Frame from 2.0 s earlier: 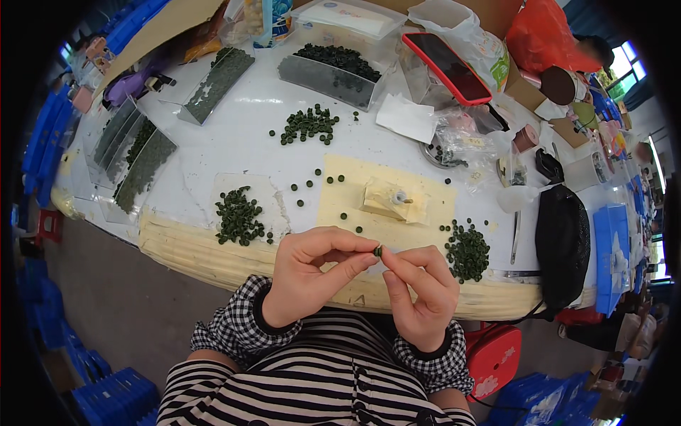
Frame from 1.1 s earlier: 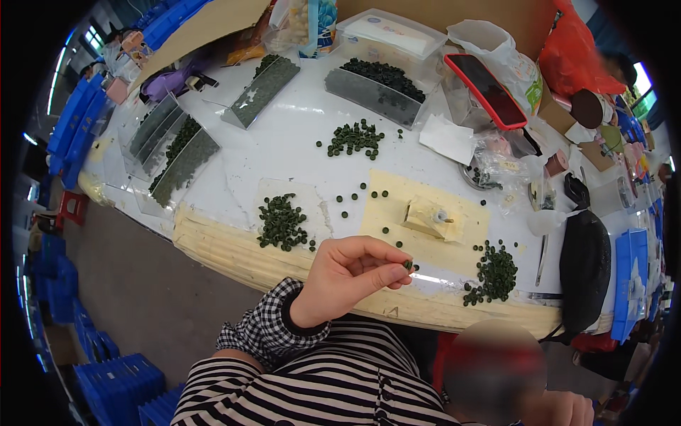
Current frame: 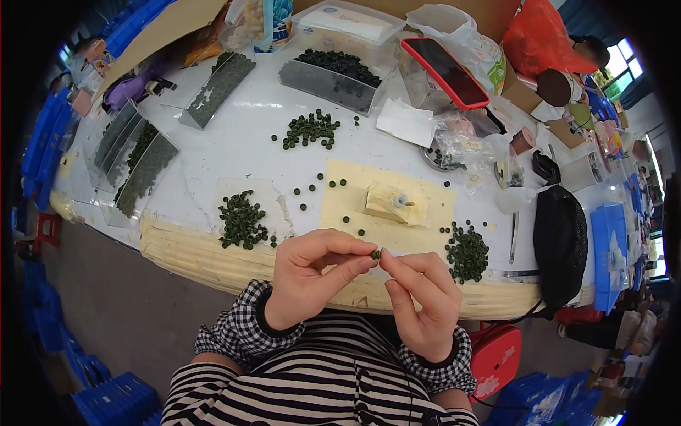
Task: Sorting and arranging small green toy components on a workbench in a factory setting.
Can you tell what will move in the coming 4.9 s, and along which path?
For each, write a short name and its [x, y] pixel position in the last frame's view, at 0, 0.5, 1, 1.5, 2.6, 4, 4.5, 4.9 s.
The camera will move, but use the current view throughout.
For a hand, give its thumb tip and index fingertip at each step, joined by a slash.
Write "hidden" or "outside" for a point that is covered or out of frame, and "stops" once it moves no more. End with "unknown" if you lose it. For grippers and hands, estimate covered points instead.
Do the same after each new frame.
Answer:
small dark green toy wheel: [377, 255] [376, 256] [378, 257] [378, 256] [379, 255] [367, 238] [372, 241] [374, 241]
thin glue applicator needle with wooden handle: [409, 203] [409, 203] [409, 203] [409, 203] [409, 203] [410, 202] [405, 236] [407, 234]
left hand: [365, 264]/[372, 247] [365, 263]/[373, 248] [366, 264]/[373, 251] [365, 263]/[373, 248] [366, 262]/[374, 247] [349, 239]/[367, 231] [353, 243]/[372, 232] [355, 243]/[373, 233]
right hand: [386, 281]/[385, 252] [380, 281]/[378, 255] [381, 283]/[380, 257] [383, 281]/[382, 255] [384, 280]/[383, 253] [414, 212]/[420, 199] [429, 232]/[419, 224] [416, 232]/[413, 223]

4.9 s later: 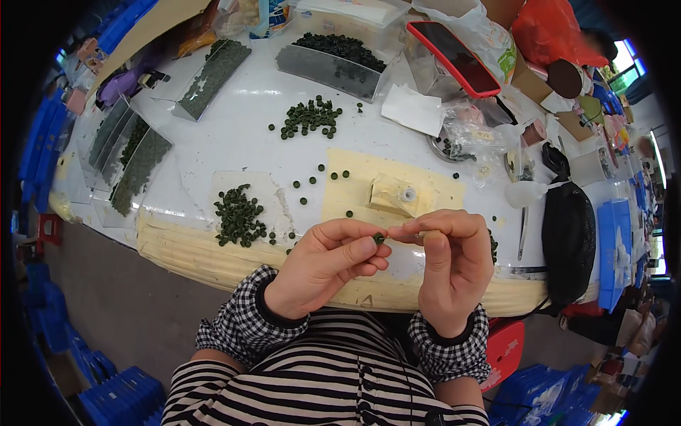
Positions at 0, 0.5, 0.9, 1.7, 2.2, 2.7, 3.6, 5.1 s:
small dark green toy wheel: [379, 239] [376, 241] [365, 234] [370, 236] stops
thin glue applicator needle with wooden handle: [415, 234] [440, 226] [421, 193] [414, 186] stops
left hand: [359, 241]/[378, 230] [361, 246]/[378, 234] [353, 246]/[359, 227] [356, 247]/[365, 228] [359, 247]/[366, 230] [359, 249]/[368, 233] [359, 246]/[368, 230] [363, 248]/[371, 227]
right hand: [425, 232]/[422, 221] [449, 225]/[449, 215] [426, 198]/[435, 190] [381, 265]/[377, 234] [379, 266]/[376, 236] [381, 269]/[376, 240] [379, 266]/[376, 236] [382, 264]/[379, 235]

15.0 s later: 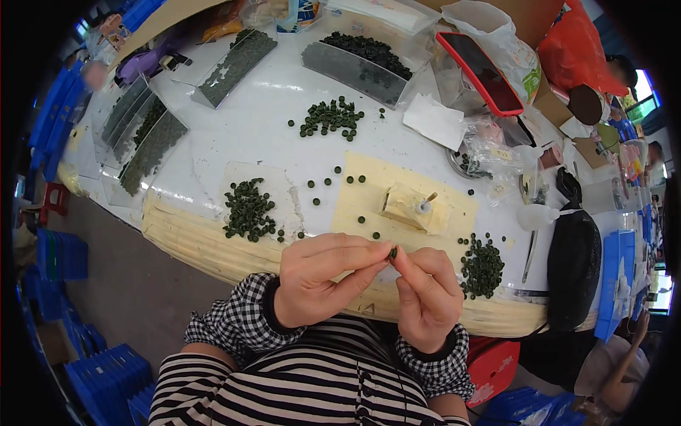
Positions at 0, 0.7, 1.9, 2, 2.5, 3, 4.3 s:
small dark green toy wheel: [392, 255] [395, 251] [388, 259] [386, 260] [379, 260] [376, 272] [386, 263]
left hand: [376, 261]/[387, 245] [378, 266]/[392, 244] [373, 264]/[384, 248] [377, 263]/[387, 244] [374, 267]/[377, 248] [373, 273]/[379, 260] [377, 267]/[394, 247]

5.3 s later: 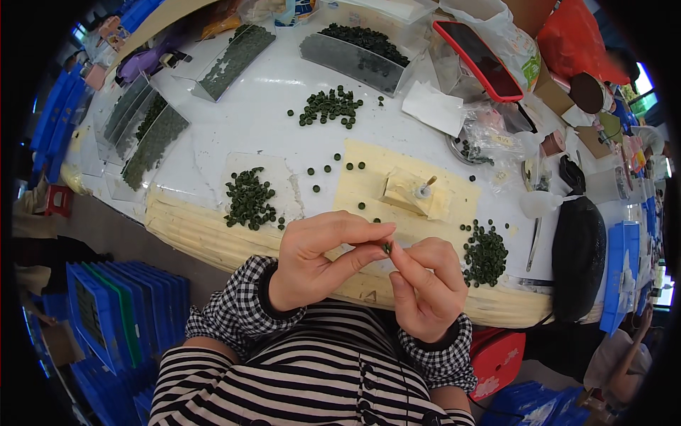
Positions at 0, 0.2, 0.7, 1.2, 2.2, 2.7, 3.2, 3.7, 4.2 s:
small dark green toy wheel: [386, 247] [385, 250] [379, 258] [377, 252] [359, 235] [359, 235] [359, 235] hidden hidden
left hand: [378, 253]/[391, 229] [377, 255]/[386, 237] [374, 257]/[379, 244] [370, 263]/[376, 249] [357, 256]/[363, 243] [357, 258]/[354, 215] [359, 270]/[363, 227] [356, 262]/[368, 248] [362, 265]/[377, 243]
right hand: [386, 272]/[391, 245] [386, 271]/[392, 243] [390, 269]/[396, 241] [399, 266]/[404, 239] [410, 258]/[416, 233] [396, 264]/[401, 246] [376, 267]/[381, 254] [377, 266]/[384, 256] [380, 263]/[387, 249]

